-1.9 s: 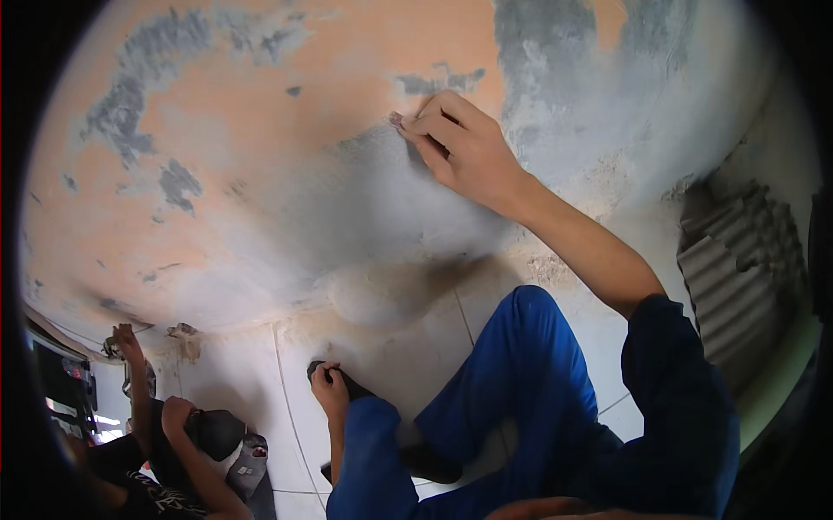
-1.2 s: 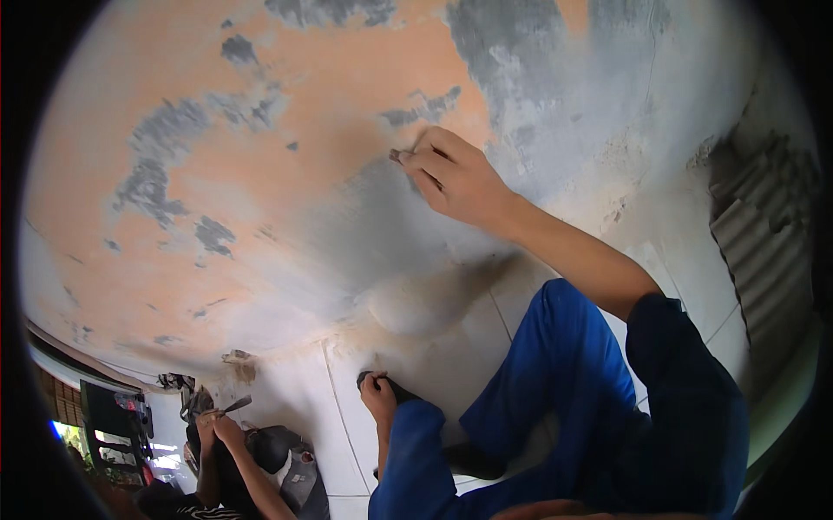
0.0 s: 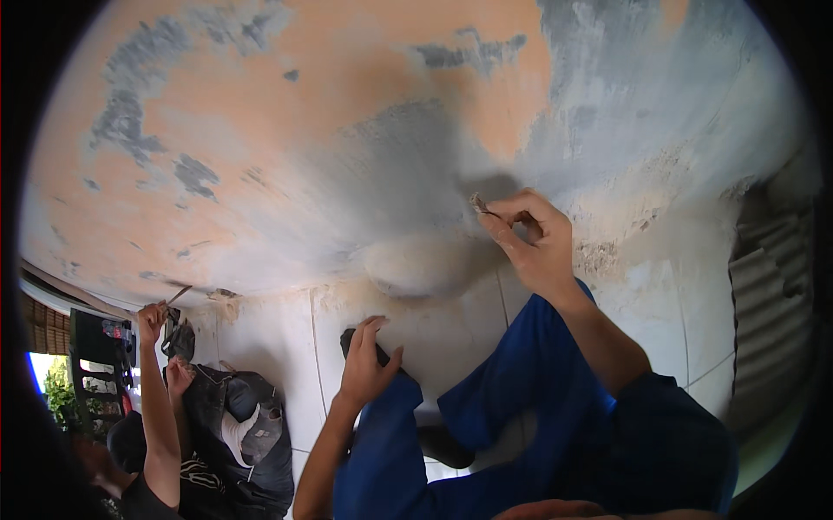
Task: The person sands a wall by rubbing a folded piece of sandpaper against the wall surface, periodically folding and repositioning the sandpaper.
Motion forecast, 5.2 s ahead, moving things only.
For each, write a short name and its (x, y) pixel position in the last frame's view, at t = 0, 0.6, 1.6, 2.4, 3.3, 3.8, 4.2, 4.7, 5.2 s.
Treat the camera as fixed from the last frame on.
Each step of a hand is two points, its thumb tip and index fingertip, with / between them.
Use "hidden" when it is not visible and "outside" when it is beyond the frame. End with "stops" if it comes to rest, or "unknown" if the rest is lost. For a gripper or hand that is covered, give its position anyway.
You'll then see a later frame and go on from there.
folded piece of sandpaper: (483, 208) (481, 268) (468, 292) (475, 279) (482, 282) stops
left hand: (399, 351)/(385, 320) (486, 298)/(468, 284) (472, 308)/(457, 298) (431, 287)/(386, 266) (435, 306)/(392, 276) (440, 293)/(397, 261) (442, 304)/(419, 263) (447, 305)/(422, 260) (434, 289)/(402, 251)
right hand: (488, 220)/(490, 206) (488, 258)/(483, 253) (480, 285)/(472, 263) (477, 273)/(474, 271) (483, 279)/(481, 273) (485, 283)/(483, 275) stops

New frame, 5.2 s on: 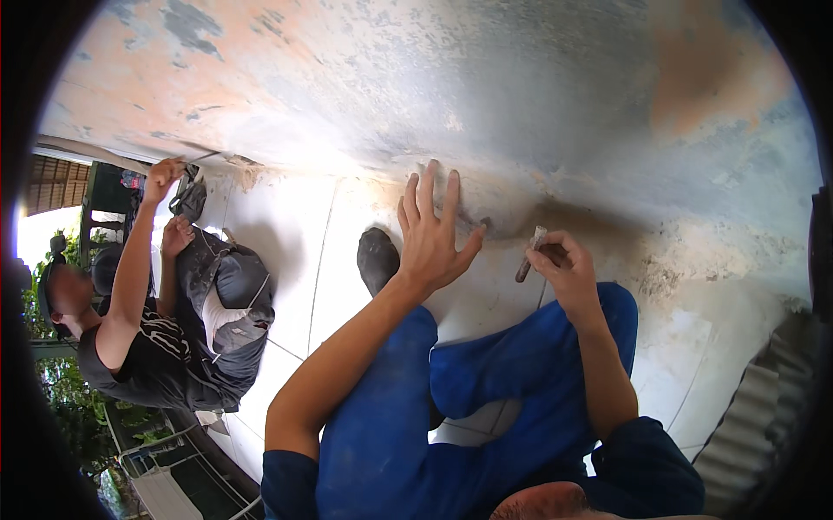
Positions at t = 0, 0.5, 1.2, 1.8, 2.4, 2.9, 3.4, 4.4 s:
folded piece of sandpaper: (531, 253) (531, 251) (532, 249) (527, 249) (525, 252) (602, 116) (609, 79) (610, 71)
left hand: (476, 230)/(456, 172) (472, 214)/(460, 167) (480, 224)/(478, 179) (491, 250)/(500, 203) (522, 232)/(524, 225) (588, 100)/(589, 69) (597, 82)/(613, 66) (603, 80)/(612, 65)
right hand: (531, 253)/(535, 245) (531, 253)/(535, 242) (532, 247)/(534, 240) (530, 246)/(529, 233) (530, 250)/(524, 238) (525, 246)/(521, 241) stops

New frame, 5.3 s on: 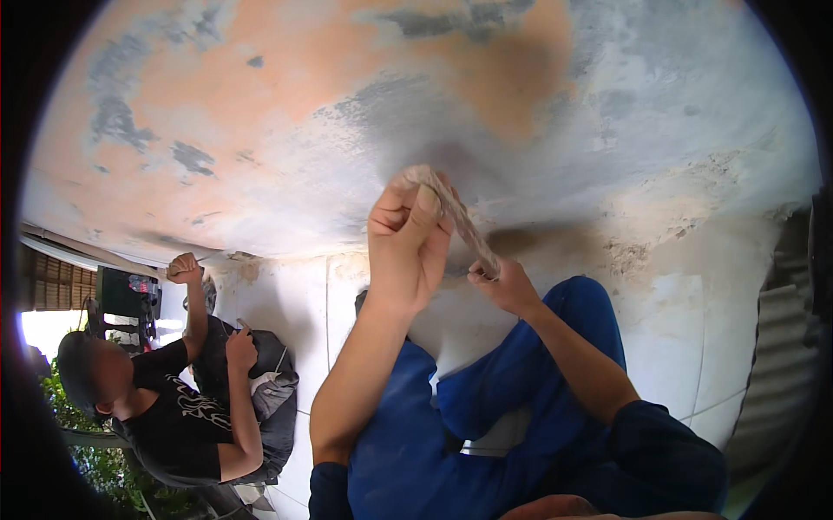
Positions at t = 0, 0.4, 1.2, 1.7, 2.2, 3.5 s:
folded piece of sandpaper: (458, 218) (424, 263) (460, 263) (476, 285) (481, 299) (503, 135)
left hand: (424, 191)/(426, 169) (393, 244)/(397, 226) (451, 256)/(450, 250) (464, 259)/(454, 245) (471, 280)/(456, 253) (387, 302)/(371, 294)
right hand: (471, 277)/(475, 272) (472, 276)/(473, 271) (465, 280)/(478, 236) (471, 311)/(464, 248) (485, 331)/(474, 272) (525, 172)/(496, 141)

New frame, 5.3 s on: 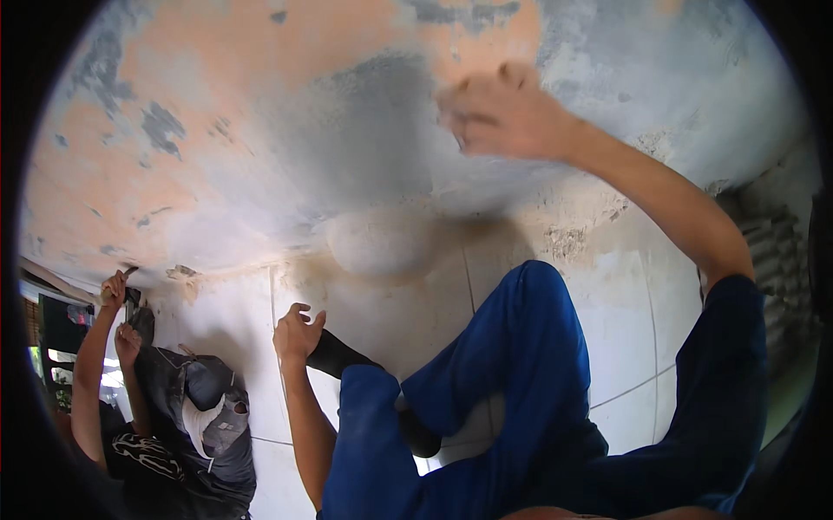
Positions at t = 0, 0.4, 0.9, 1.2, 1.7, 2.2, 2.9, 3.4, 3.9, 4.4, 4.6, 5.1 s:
folded piece of sandpaper: (457, 125) (464, 50) (463, 124) (472, 142) (453, 53) (471, 104) (432, 71) (487, 133) (457, 85) (488, 199) (487, 230) (532, 243)
left hand: (322, 314)/(304, 310) (323, 313)/(306, 308) (326, 313)/(308, 308) (324, 310)/(306, 304) (323, 308)/(306, 303) (324, 308)/(306, 302) (327, 314)/(311, 307) (329, 310)/(314, 304) (322, 321)/(307, 316) (346, 311)/(325, 286) (371, 325)/(353, 288) (483, 272)/(476, 244)
right hand: (472, 139)/(453, 114) (480, 87)/(475, 58) (479, 137)/(456, 118) (490, 156)/(473, 141) (480, 87)/(453, 50) (496, 128)/(462, 103) (457, 98)/(428, 66) (503, 150)/(477, 135) (481, 115)/(462, 88) (492, 242)/(482, 175) (502, 226)/(476, 195) (586, 205)/(530, 228)

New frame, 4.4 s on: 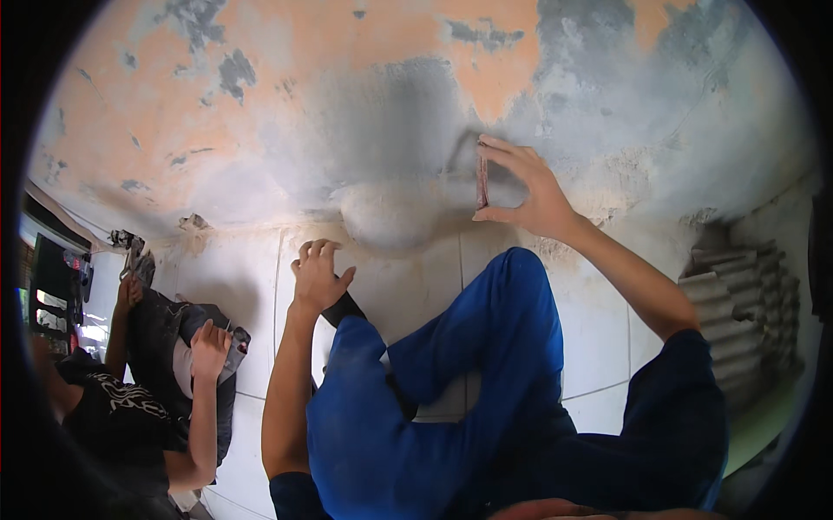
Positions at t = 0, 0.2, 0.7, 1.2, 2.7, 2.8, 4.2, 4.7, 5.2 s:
folded piece of sandpaper: (482, 178) (478, 200) (510, 207) (480, 191) (462, 234) (462, 234) (465, 93) (462, 116) (459, 114)
left hand: (351, 271)/(336, 247) (374, 276)/(364, 244) (471, 215)/(468, 196) (467, 200)/(462, 185) (460, 228)/(453, 230) (461, 227)/(453, 229) (460, 104)/(458, 93) (457, 124)/(458, 119) (454, 124)/(454, 116)
right hand: (482, 213)/(479, 160) (489, 195)/(473, 175) (552, 182)/(510, 197) (519, 183)/(481, 191) (474, 233)/(486, 218) (471, 236)/(479, 225) (464, 235)/(463, 231) (463, 245)/(462, 242) (459, 246)/(459, 242)

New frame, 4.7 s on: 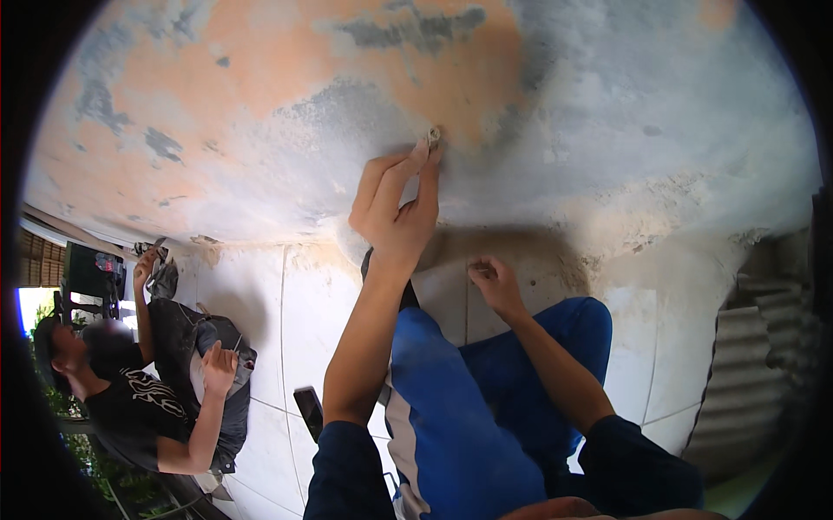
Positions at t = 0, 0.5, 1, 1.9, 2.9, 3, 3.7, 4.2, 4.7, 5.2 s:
folded piece of sandpaper: (433, 140) (431, 137) (423, 125) (423, 127) (424, 234) (436, 279) (514, 273) (431, 129) (450, 136) (434, 113)
left hand: (429, 151)/(425, 148) (427, 150)/(421, 143) (420, 145)/(419, 135) (420, 152)/(417, 142) (413, 220)/(412, 209) (425, 255)/(428, 240) (477, 317)/(488, 267) (464, 290)/(463, 268) (463, 302)/(457, 278) (461, 302)/(454, 280)
right hand: (471, 270)/(472, 264) (466, 273)/(467, 266) (461, 276)/(463, 267) (458, 276)/(463, 267) (464, 273)/(462, 265) (482, 266)/(468, 255) (504, 282)/(512, 262) (448, 138)/(440, 113) (468, 146)/(441, 132) (446, 122)/(431, 106)

